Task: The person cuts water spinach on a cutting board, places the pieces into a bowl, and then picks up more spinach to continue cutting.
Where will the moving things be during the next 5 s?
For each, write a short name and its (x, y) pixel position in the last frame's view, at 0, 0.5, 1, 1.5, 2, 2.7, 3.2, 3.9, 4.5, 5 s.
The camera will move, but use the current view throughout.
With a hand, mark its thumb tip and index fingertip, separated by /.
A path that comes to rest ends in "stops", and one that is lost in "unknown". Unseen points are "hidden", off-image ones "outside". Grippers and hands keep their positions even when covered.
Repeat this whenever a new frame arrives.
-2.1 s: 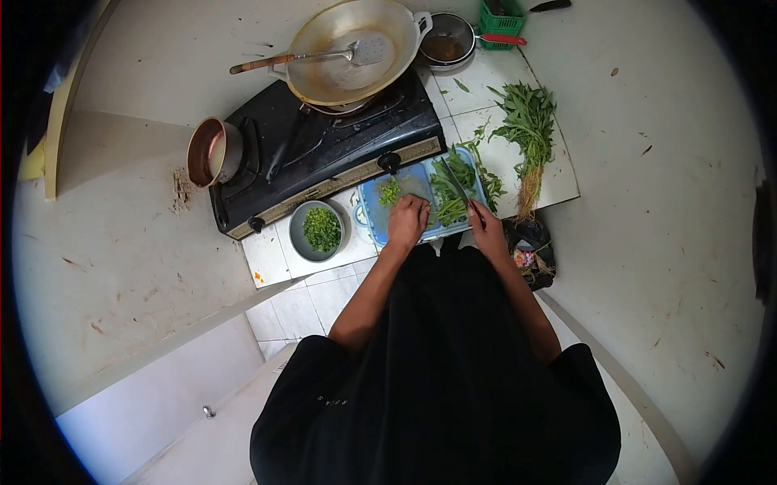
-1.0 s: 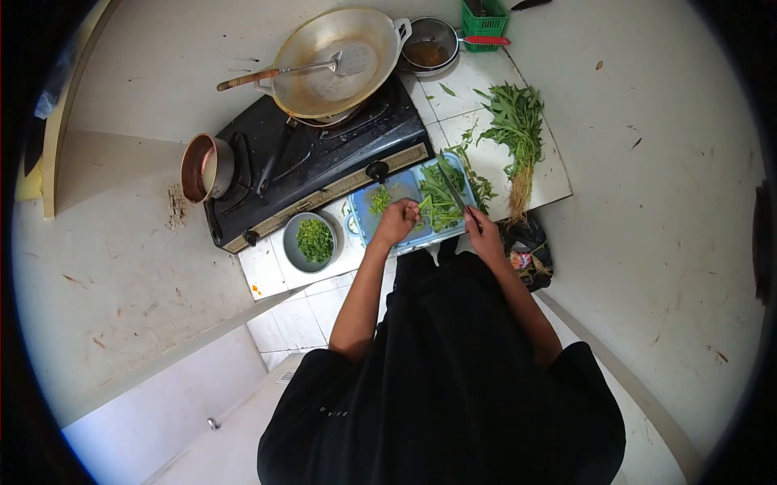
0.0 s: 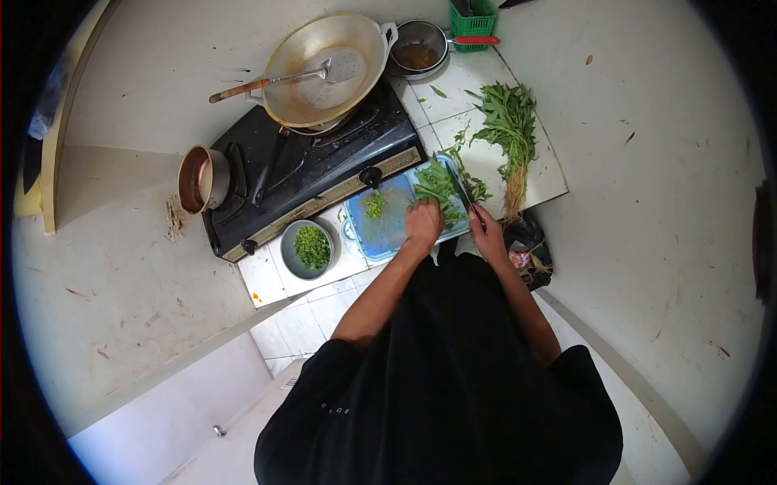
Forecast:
kitchen knife: (465, 196) (458, 197) (437, 209) (440, 212) (442, 209) (443, 208) (426, 222) (417, 229) stops
small bunch of water spinach stems: (415, 209) (403, 204) (372, 232) (378, 232) (378, 234) (378, 229) (380, 230) stops
left hand: (441, 209)/(433, 204) (402, 200)/(407, 192) (366, 227)/(368, 218) (371, 228)/(365, 225) (373, 240)/(361, 228) (371, 232)/(366, 227) (381, 237)/(374, 227) (384, 233)/(379, 225) stops
right hand: (470, 210)/(469, 201) (464, 212)/(463, 204) (447, 222)/(447, 213) (451, 225)/(449, 215) (453, 223)/(452, 215) (454, 221)/(453, 213) (443, 234)/(440, 223) (432, 241)/(429, 232) stops

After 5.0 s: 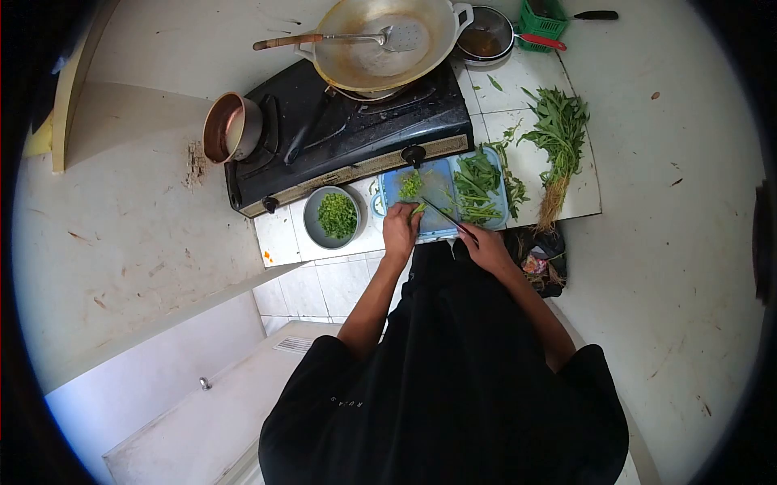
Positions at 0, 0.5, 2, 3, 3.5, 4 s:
kitchen knife: (449, 218) (434, 218) (426, 214) stops
small bunch of water spinach stems: (418, 209) (389, 211) (397, 194) stops
left hand: (421, 212)/(414, 202) (391, 210)/(387, 207) (396, 202)/(399, 189) stops
right hand: (462, 231)/(460, 221) (449, 228)/(447, 218) (432, 226)/(435, 216) (428, 230)/(431, 220) stops

